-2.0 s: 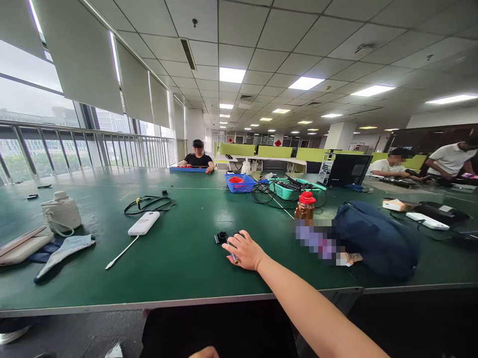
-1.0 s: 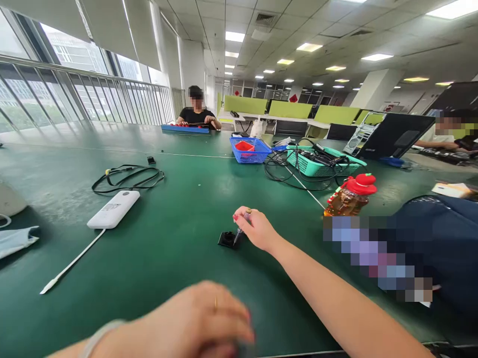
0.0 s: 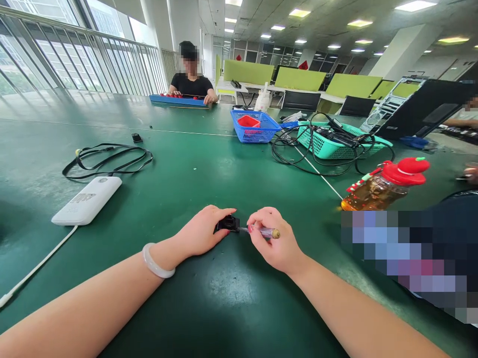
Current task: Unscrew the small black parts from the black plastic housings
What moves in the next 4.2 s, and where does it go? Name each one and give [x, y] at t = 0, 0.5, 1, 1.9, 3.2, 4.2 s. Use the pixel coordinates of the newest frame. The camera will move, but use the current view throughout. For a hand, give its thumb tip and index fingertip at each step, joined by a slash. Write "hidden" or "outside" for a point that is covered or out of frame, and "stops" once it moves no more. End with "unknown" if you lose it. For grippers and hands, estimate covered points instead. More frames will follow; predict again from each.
silver screwdriver with gold cap: [261, 232] [263, 220] [267, 225] [261, 233] [283, 213] [276, 214]
small black insert part: hidden [252, 230] [252, 230] hidden [254, 230] [243, 223]
left hand: [227, 230]/[235, 212] [227, 229]/[236, 211] [228, 230]/[236, 211] [231, 234]/[239, 215] [220, 218]/[222, 214] [231, 228]/[233, 217]
right hand: [252, 225]/[249, 230] [256, 216]/[256, 221] [262, 218]/[262, 230] [254, 229]/[253, 237] [284, 196]/[284, 211] [279, 197]/[277, 214]

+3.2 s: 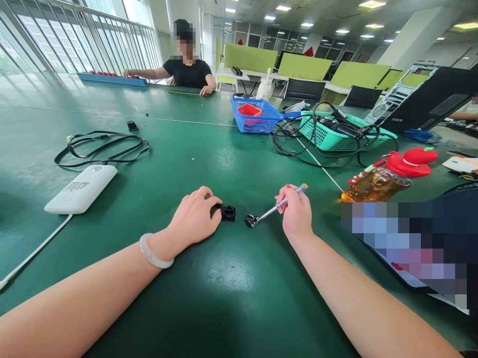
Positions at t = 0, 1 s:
small black insert part: [252, 220] [241, 213]
left hand: [218, 208]/[220, 205] [228, 218]/[231, 207]

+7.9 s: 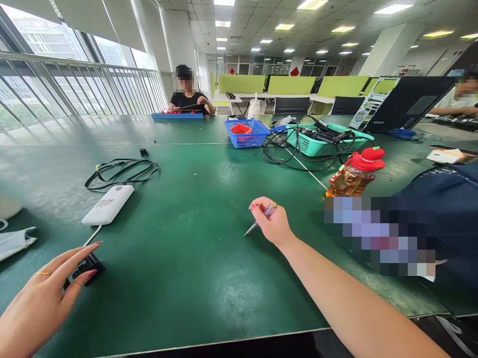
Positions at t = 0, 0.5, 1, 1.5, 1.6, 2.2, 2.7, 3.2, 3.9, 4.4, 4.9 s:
silver screwdriver with gold cap: [261, 219] [260, 219] [252, 222] [258, 217] [259, 219] [251, 231] [246, 232] [243, 236] [246, 231] stops
black plastic housing: hidden hidden [141, 238] [236, 212] [233, 213] [231, 212] [229, 209] stops
right hand: [252, 207]/[252, 213] [252, 206]/[252, 214] [238, 217]/[248, 229] [241, 212]/[252, 228] [242, 216]/[249, 229] [238, 228]/[243, 234] [235, 231]/[240, 235] [232, 240]/[239, 237] [236, 228]/[239, 233] [238, 226]/[240, 231] [239, 224]/[241, 230]

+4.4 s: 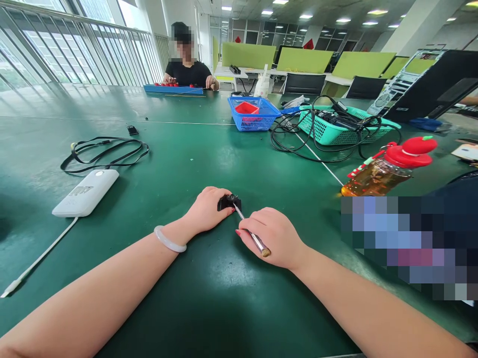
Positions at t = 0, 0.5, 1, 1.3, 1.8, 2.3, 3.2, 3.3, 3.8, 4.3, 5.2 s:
silver screwdriver with gold cap: [252, 233] [253, 233] [255, 229] [266, 214] [268, 196] [268, 200] [256, 232] [256, 232] [254, 233] [260, 223] [266, 199]
left hand: [232, 208]/[232, 199] [232, 209]/[232, 199] [233, 208]/[233, 200] [234, 208]/[233, 200] [234, 210]/[234, 201] [235, 211]/[235, 203] [233, 212]/[234, 202] [233, 212]/[234, 202] [233, 211]/[233, 201] [235, 211]/[235, 202] [238, 222]/[239, 209]
right hand: [241, 229]/[242, 233] [242, 227]/[244, 233] [244, 225]/[244, 231] [252, 211]/[252, 219] [267, 189]/[265, 195] [266, 192]/[265, 201] [243, 227]/[244, 230] [242, 227]/[244, 231] [239, 231]/[242, 233] [249, 219]/[246, 224] [268, 188]/[264, 198]

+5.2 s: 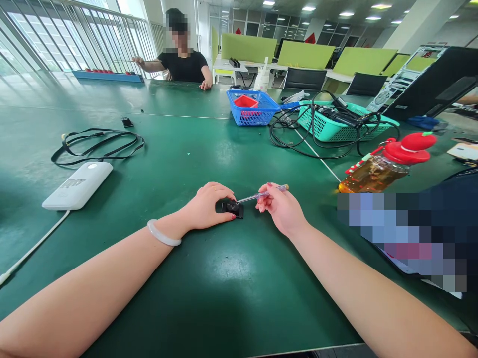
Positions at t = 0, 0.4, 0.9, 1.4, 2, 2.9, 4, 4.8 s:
silver screwdriver with gold cap: [263, 194] [264, 195] [265, 197] [278, 194] [282, 191] [246, 233] [252, 217] [261, 200]
small black insert part: hidden hidden [242, 214] [258, 210] [251, 207] stops
left hand: [234, 217]/[235, 204] [236, 220]/[237, 207] [236, 219]/[237, 207] [233, 210]/[235, 200] [231, 207]/[235, 196] [231, 209]/[235, 196] [232, 212]/[236, 195] [234, 205]/[239, 193]
right hand: [265, 183]/[261, 193] [267, 182]/[264, 194] [270, 180]/[268, 194] [279, 178]/[278, 193] [284, 178]/[280, 192] [236, 231]/[242, 233] [245, 217]/[244, 222] [255, 196]/[251, 203]

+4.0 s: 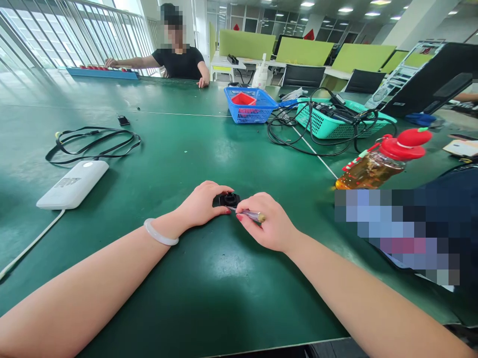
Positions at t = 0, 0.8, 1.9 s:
silver screwdriver with gold cap: [249, 214] [258, 197] [273, 189]
left hand: [230, 209]/[234, 193] [231, 203]/[236, 190] [239, 214]/[243, 197]
right hand: [242, 214]/[241, 219] [251, 194]/[248, 201] [277, 172]/[272, 187]

